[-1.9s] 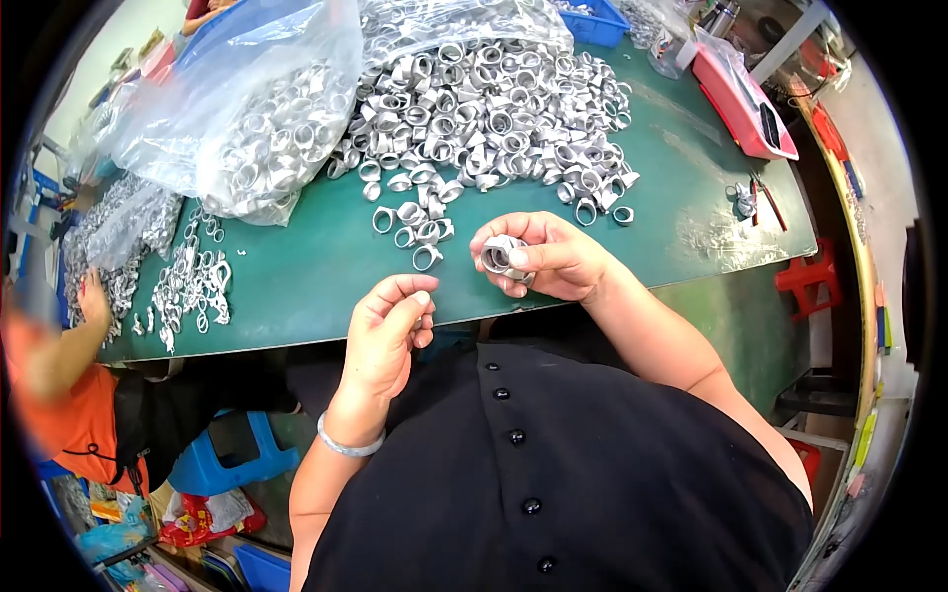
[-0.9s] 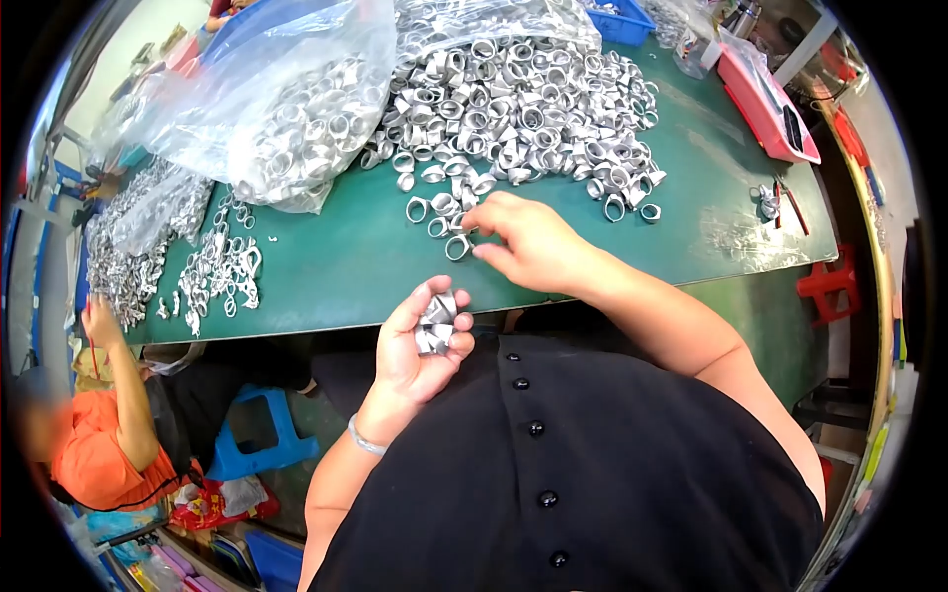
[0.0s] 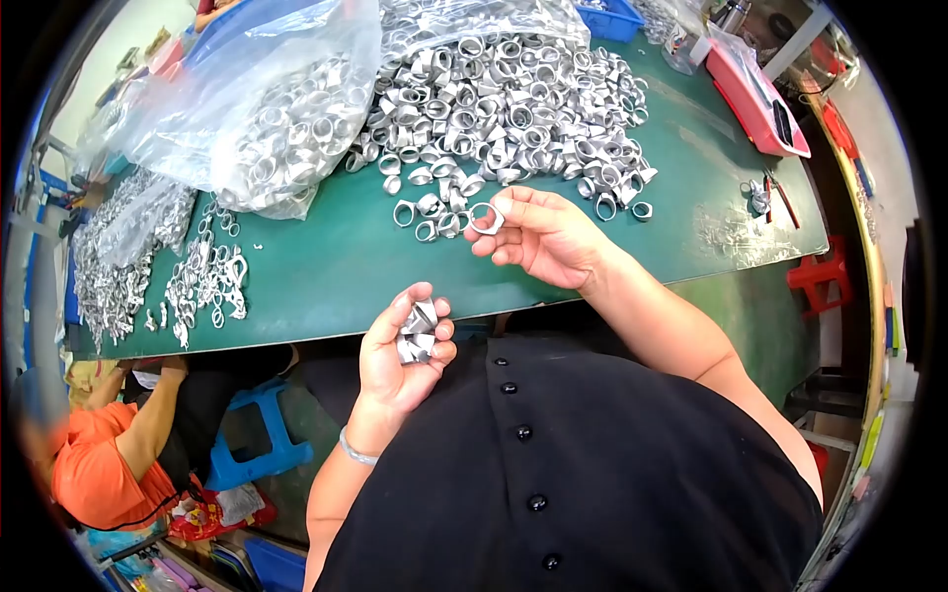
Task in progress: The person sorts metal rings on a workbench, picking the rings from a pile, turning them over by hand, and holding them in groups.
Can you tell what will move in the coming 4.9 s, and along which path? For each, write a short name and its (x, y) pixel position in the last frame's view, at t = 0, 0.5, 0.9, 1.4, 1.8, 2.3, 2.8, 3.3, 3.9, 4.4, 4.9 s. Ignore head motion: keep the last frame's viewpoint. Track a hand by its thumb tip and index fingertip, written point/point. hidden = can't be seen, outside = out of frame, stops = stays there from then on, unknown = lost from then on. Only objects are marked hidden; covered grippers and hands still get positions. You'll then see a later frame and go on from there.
silver ring: (486, 219) (509, 202) hidden hidden hidden hidden hidden hidden hidden hidden hidden
silver ring: (461, 222) (461, 222) (462, 223) (499, 213) hidden hidden hidden hidden hidden hidden hidden
silver ring: (447, 225) (447, 225) (447, 225) (447, 225) (447, 225) (462, 220) (528, 199) hidden hidden hidden hidden
silver ring: hidden hidden hidden hidden hidden hidden hidden (454, 195) (486, 198) (522, 203) hidden
right hand: (505, 198)/(489, 207) (522, 197)/(506, 177) (473, 232)/(474, 205) (494, 232)/(501, 205) (480, 217)/(474, 198) (475, 241)/(479, 227) (547, 203)/(531, 198) (464, 198)/(476, 198) (496, 189)/(498, 200) (535, 164)/(513, 181) (478, 192)/(474, 174)

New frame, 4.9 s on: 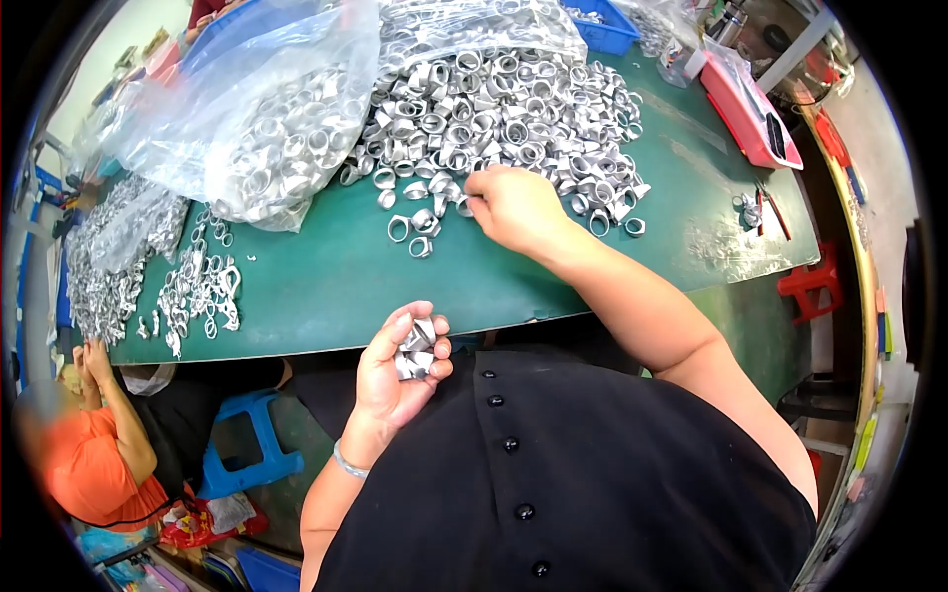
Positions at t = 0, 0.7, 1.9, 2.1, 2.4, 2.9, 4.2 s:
clear plastic bag of rings: (264, 127) (264, 127) (264, 127) (264, 127) (268, 109) (250, 121) (194, 97)
bunch of silver rings: (416, 349) (421, 347) (309, 222) (150, 72) hidden hidden hidden
silver ring: (467, 206) (528, 217) hidden hidden hidden hidden hidden
left hand: (403, 315)/(422, 309) (409, 311)/(428, 307) (254, 194)/(297, 171) (110, 63)/(144, 35) (250, 33)/(234, 42) (171, 87)/(157, 92) (90, 90)/(83, 97)
right hand: (473, 208)/(469, 190) (527, 212)/(504, 216) (377, 249)/(368, 167) (431, 198)/(429, 154) (451, 148)/(443, 105) (335, 58)/(319, 34) outside

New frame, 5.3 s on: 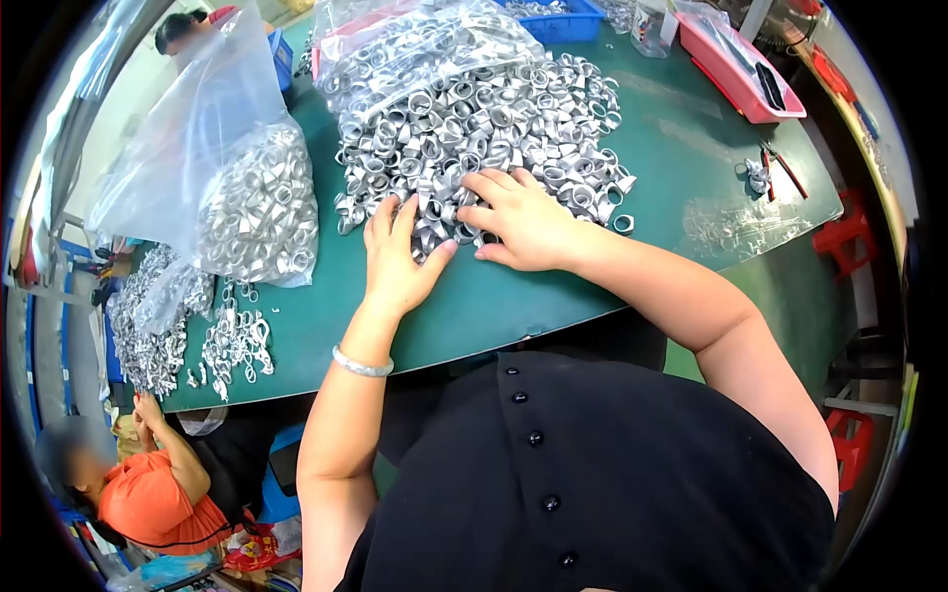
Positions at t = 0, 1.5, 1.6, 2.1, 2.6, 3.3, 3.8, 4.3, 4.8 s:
bunch of silver rings: hidden hidden hidden hidden hidden hidden (519, 288) (480, 342) (485, 342)
silver ring: hidden (481, 266) (481, 266) (481, 273) (518, 243) hidden hidden hidden hidden
silver ring: hidden hidden hidden hidden hidden hidden hidden (506, 259) (588, 230)
left hand: (448, 249)/(413, 200) (424, 303)/(417, 283) (424, 304)/(418, 284) (428, 308)/(425, 287) (441, 314)/(436, 293) (492, 323)/(495, 301) (462, 285)/(517, 285) (477, 305)/(495, 315) unknown
right hand: (486, 251)/(466, 214) (489, 221)/(474, 211) (494, 226)/(475, 211) (500, 278)/(482, 259) (535, 240)/(511, 237) (530, 276)/(528, 269) (528, 302)/(516, 289) (511, 257)/(507, 251) (595, 212)/(572, 218)

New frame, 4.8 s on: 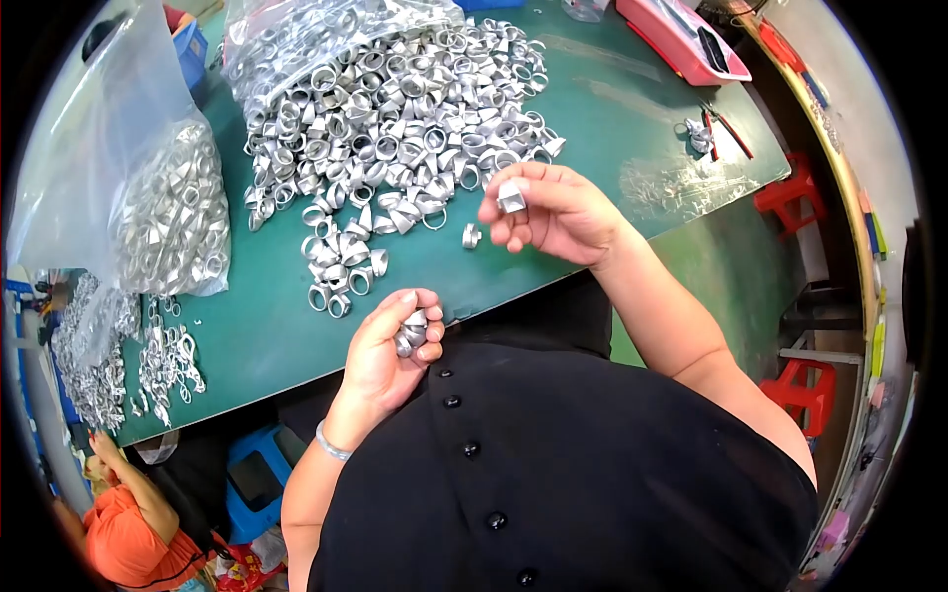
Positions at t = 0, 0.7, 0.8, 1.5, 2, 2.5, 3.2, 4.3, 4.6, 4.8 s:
bunch of silver rings: (407, 333) (414, 332) (416, 332) (410, 334) (411, 334) (412, 335) (415, 304) (442, 302) stops
silver ring: (511, 197) (525, 231) (526, 231) hidden hidden hidden hidden hidden hidden hidden
silver ring: (471, 237) (485, 210) (491, 208) hidden hidden hidden hidden hidden hidden hidden
silver ring: hidden hidden hidden (424, 205) (479, 190) hidden hidden hidden hidden hidden
silver ring: (553, 189) (553, 189) (553, 189) (553, 189) (553, 189) (553, 189) (553, 189) (557, 196) (570, 198) (572, 202)
right hand: (519, 176)/(491, 185) (500, 188)/(479, 215) (510, 185)/(481, 212) (437, 215)/(437, 205) (481, 195)/(473, 188) (439, 220)/(447, 212) (413, 319)/(397, 294) (564, 215)/(565, 192) stops

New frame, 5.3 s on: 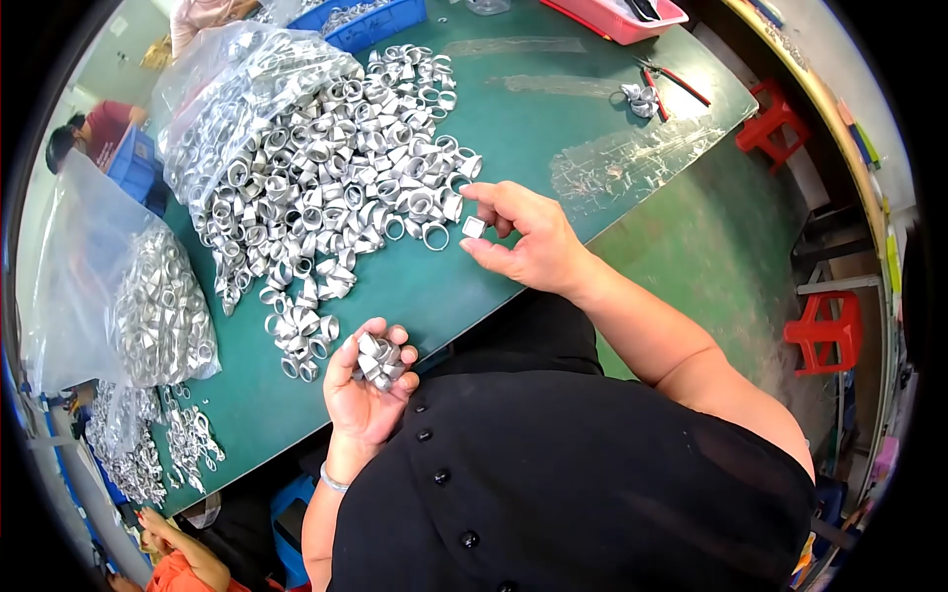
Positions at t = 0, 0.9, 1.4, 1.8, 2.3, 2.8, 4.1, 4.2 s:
bunch of silver rings: (379, 361) (375, 364) (376, 364) (374, 362) (377, 362) (378, 362) (389, 346) (406, 324)
silver ring: (436, 237) (440, 238) (492, 217) hidden hidden hidden hidden hidden
silver ring: hidden hidden hidden (450, 204) (475, 208) hidden hidden hidden
left hand: (346, 336)/(376, 323) (344, 343)/(376, 330) (345, 343)/(377, 329) (344, 341)/(376, 328) (346, 337)/(378, 326) (348, 337)/(378, 326) (359, 319)/(392, 310) (381, 290)/(412, 273)
right hand: (473, 241)/(465, 198) (436, 252)/(447, 228) (513, 193)/(473, 185) (456, 209)/(450, 192) (483, 196)/(477, 200) (467, 194)/(463, 180) (513, 167)/(493, 172) (526, 158)/(507, 167)

